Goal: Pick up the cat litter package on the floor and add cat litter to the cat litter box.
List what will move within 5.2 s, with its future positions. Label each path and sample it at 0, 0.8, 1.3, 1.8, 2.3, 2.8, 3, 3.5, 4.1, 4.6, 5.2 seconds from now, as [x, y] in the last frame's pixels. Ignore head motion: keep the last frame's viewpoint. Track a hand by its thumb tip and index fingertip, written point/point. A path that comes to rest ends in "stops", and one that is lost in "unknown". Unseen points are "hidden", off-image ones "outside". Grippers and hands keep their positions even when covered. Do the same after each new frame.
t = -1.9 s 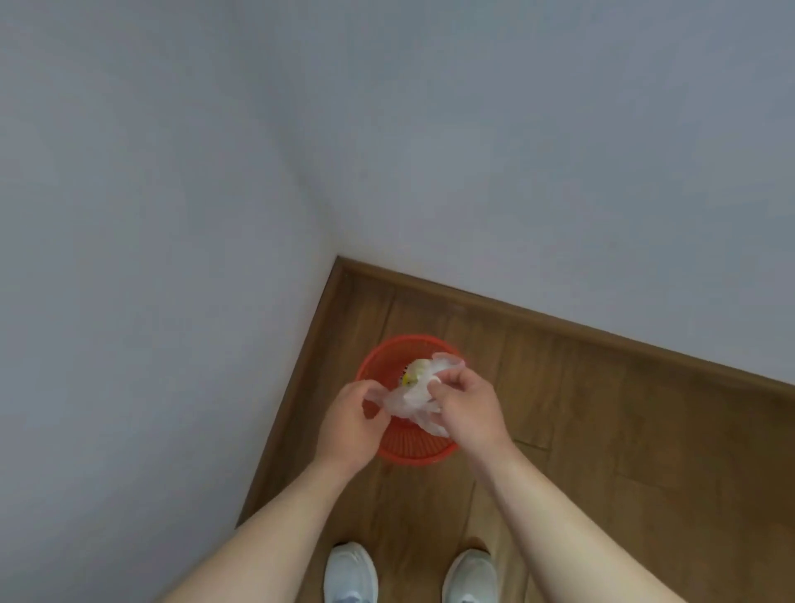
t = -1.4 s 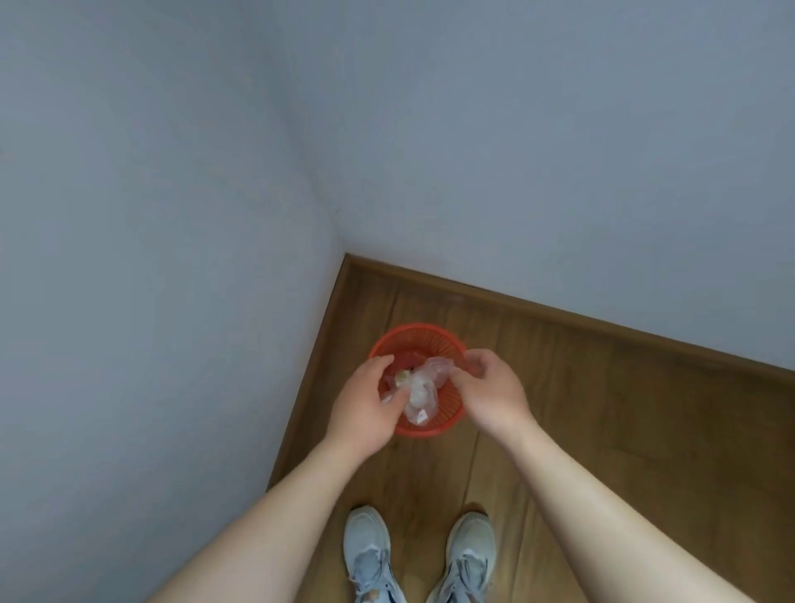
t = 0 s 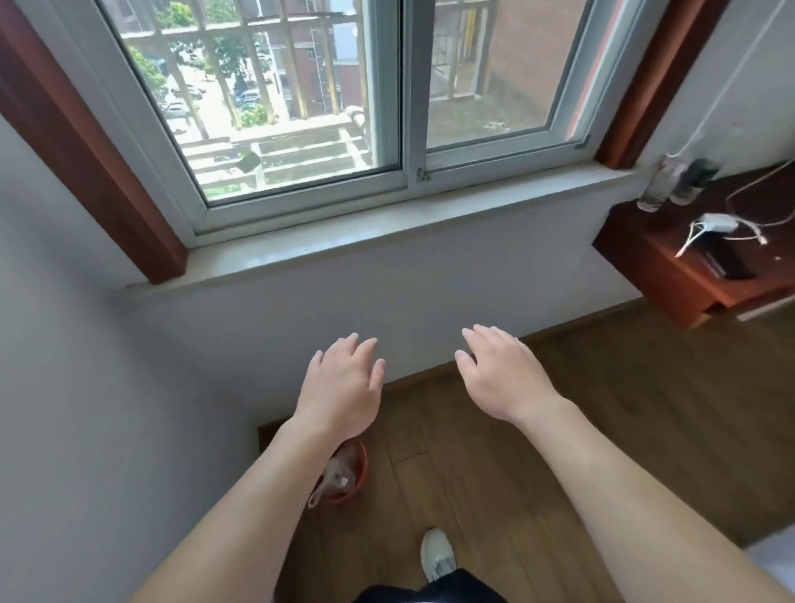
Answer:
left hand: [378, 355]/[373, 335] [665, 571]/[642, 513] outside unknown
right hand: [463, 351]/[468, 345] outside outside unknown

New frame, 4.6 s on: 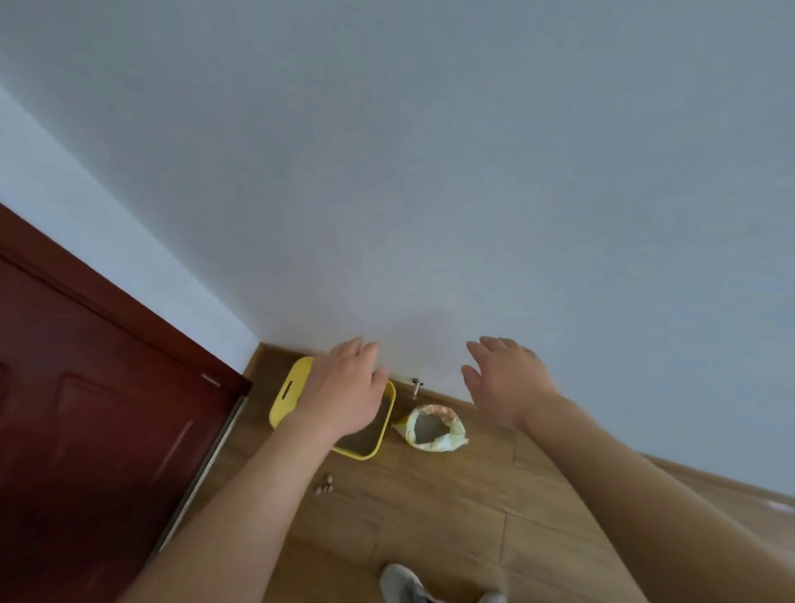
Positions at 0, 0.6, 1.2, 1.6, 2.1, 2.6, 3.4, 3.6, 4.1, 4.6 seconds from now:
open cat litter package: [434, 429] [434, 429] [434, 429] [434, 429] [431, 433] [426, 437] [389, 431] stops
left hand: [384, 363]/[377, 346] [431, 400]/[431, 377] [431, 440]/[435, 422] [428, 444]/[425, 440] [422, 444]/[418, 449] [414, 442]/[413, 444] [378, 434]/[381, 432] [373, 433]/[376, 432] stops
right hand: [466, 361]/[470, 350] [477, 408]/[480, 395] [449, 442]/[448, 424] [450, 440]/[446, 423] [448, 444]/[448, 440] [440, 443]/[441, 441] [388, 423]/[386, 421] [380, 420]/[377, 418] [372, 415]/[369, 413] [365, 413]/[363, 413]

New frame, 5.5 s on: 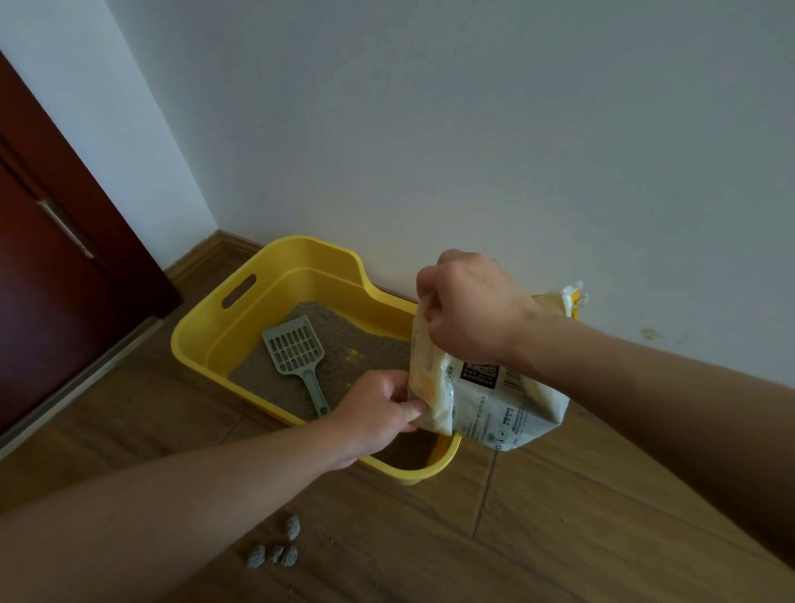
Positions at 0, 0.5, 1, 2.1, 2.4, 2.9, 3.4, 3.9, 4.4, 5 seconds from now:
open cat litter package: [487, 384] [501, 384] [505, 373] [545, 387] [566, 404] [555, 466] [551, 481] [547, 475] [549, 450] [564, 449]
left hand: [426, 402]/[440, 386] [431, 402]/[431, 400] [448, 399]/[446, 398] [515, 393]/[492, 400] [546, 411]/[535, 424] [556, 470]/[558, 492] [567, 516]/[559, 518] [565, 511]/[555, 511] [565, 481]/[557, 479] [594, 485]/[586, 449]
right hand: [435, 295]/[427, 304] [476, 302]/[470, 301] [531, 313]/[538, 314] [633, 358]/[638, 362] [674, 399]/[676, 400] [657, 494]/[679, 509] [656, 530]/[643, 492] [646, 509]/[620, 459] [647, 485]/[627, 430] [672, 491]/[657, 433]

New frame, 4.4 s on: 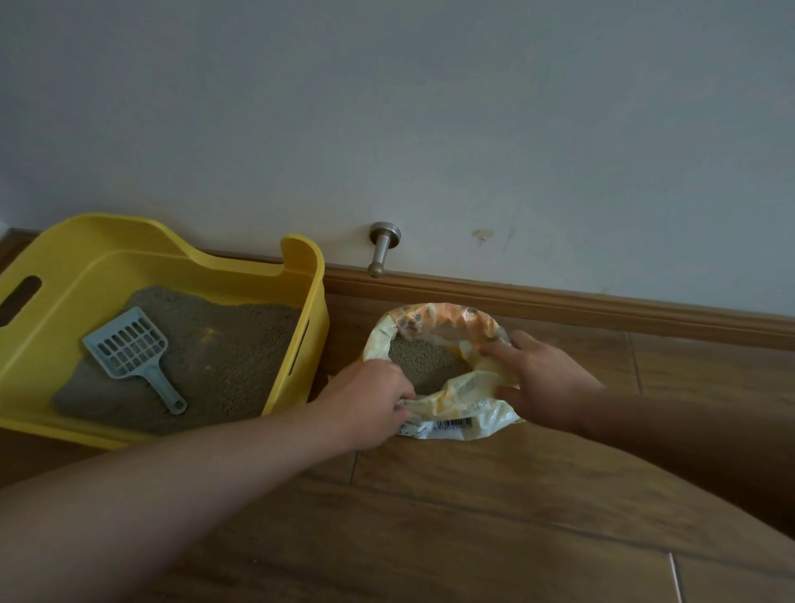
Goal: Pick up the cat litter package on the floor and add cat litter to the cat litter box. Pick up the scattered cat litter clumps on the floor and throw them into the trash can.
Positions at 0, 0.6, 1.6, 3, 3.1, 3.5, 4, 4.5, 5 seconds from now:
gray litter clumps: [126, 572] [126, 572] [126, 572] [126, 572] [126, 572] [126, 572] [126, 567] [125, 566] [142, 558]
gray litter clumps: [155, 552] [155, 552] [155, 552] [155, 552] [155, 552] [155, 552] [155, 536] [164, 530] [160, 551]
left hand: [413, 407]/[411, 406] [428, 406]/[426, 371] [389, 332]/[384, 296] outside outside [70, 593]/[87, 550] [121, 578]/[119, 563] [114, 569]/[136, 541] [143, 567]/[138, 554]
right hand: [493, 387]/[472, 339] [508, 388]/[493, 335] [481, 302]/[487, 265] outside outside [91, 578]/[117, 519] [145, 552]/[136, 548] [152, 546]/[139, 548] [125, 582]/[144, 564]

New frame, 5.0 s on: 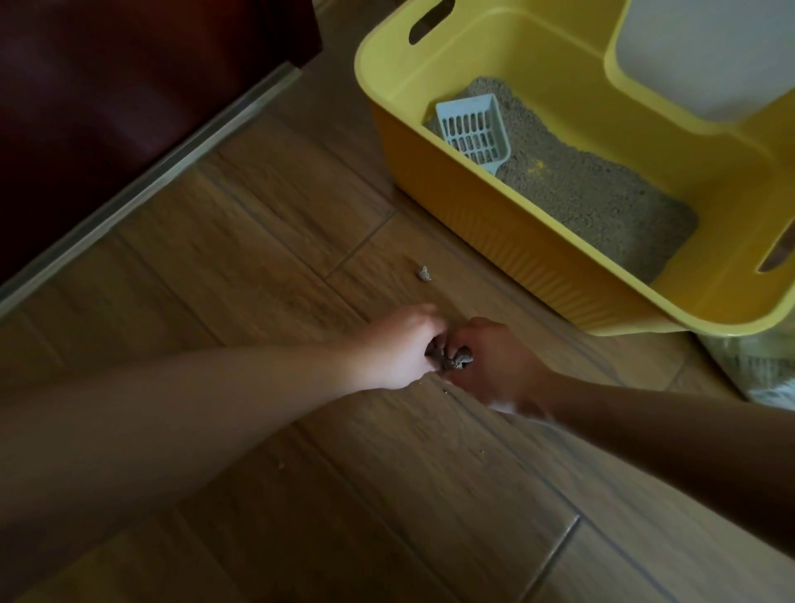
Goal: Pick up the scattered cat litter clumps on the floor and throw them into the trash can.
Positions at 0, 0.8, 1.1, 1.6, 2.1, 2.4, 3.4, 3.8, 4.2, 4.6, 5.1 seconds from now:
gray litter clumps: [435, 352] [397, 318] [389, 322] [366, 350] [357, 373] [316, 393] [267, 452] [340, 320] [407, 272] [416, 268] [389, 283]
gray litter clumps: [462, 358] [456, 311] [442, 313] [448, 387] [439, 403] [419, 401] [308, 417] [402, 320] [457, 263] [453, 264] [444, 283]
left hand: [439, 361]/[438, 348] [411, 333]/[410, 320] [403, 336]/[403, 322] [383, 364]/[384, 349] [373, 384]/[373, 371] [336, 400]/[337, 387] [289, 448]/[281, 455] [356, 333]/[355, 329] [419, 281]/[417, 276] [427, 276]/[429, 271] [410, 294]/[408, 286]
right hand: [437, 367]/[448, 361] [447, 315]/[440, 305] [450, 317]/[446, 329] [455, 383]/[453, 393] [455, 389]/[454, 404] [449, 388]/[438, 398] [342, 399]/[336, 409] [411, 319]/[416, 332] [450, 274]/[444, 279] [447, 280]/[438, 285] [430, 293]/[428, 299]

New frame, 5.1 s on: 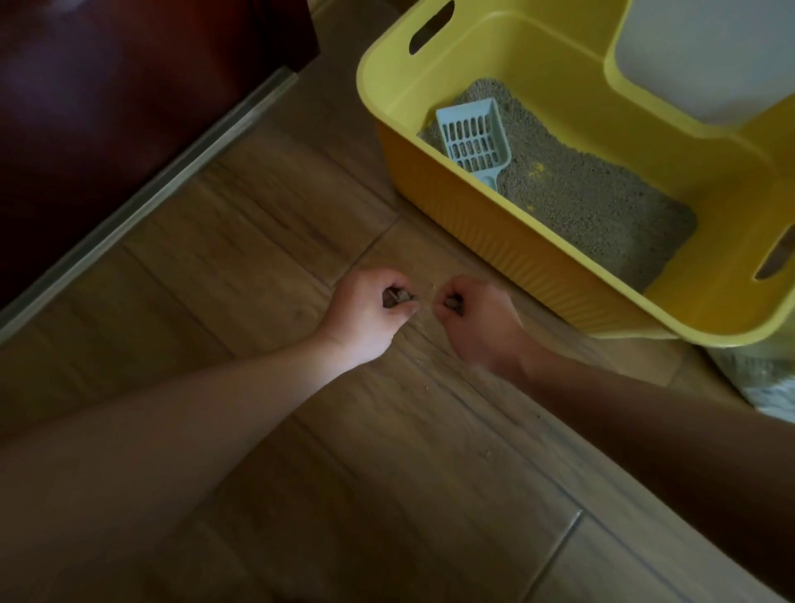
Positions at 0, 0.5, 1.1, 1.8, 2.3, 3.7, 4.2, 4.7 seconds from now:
gray litter clumps: [397, 296] [490, 121] hidden hidden hidden hidden hidden hidden
gray litter clumps: [453, 302] [791, 213] hidden hidden hidden hidden hidden hidden
left hand: [417, 303]/[415, 295] [600, 156]/[613, 110] unknown
right hand: [437, 302]/[434, 308] [666, 222]/[693, 234] unknown

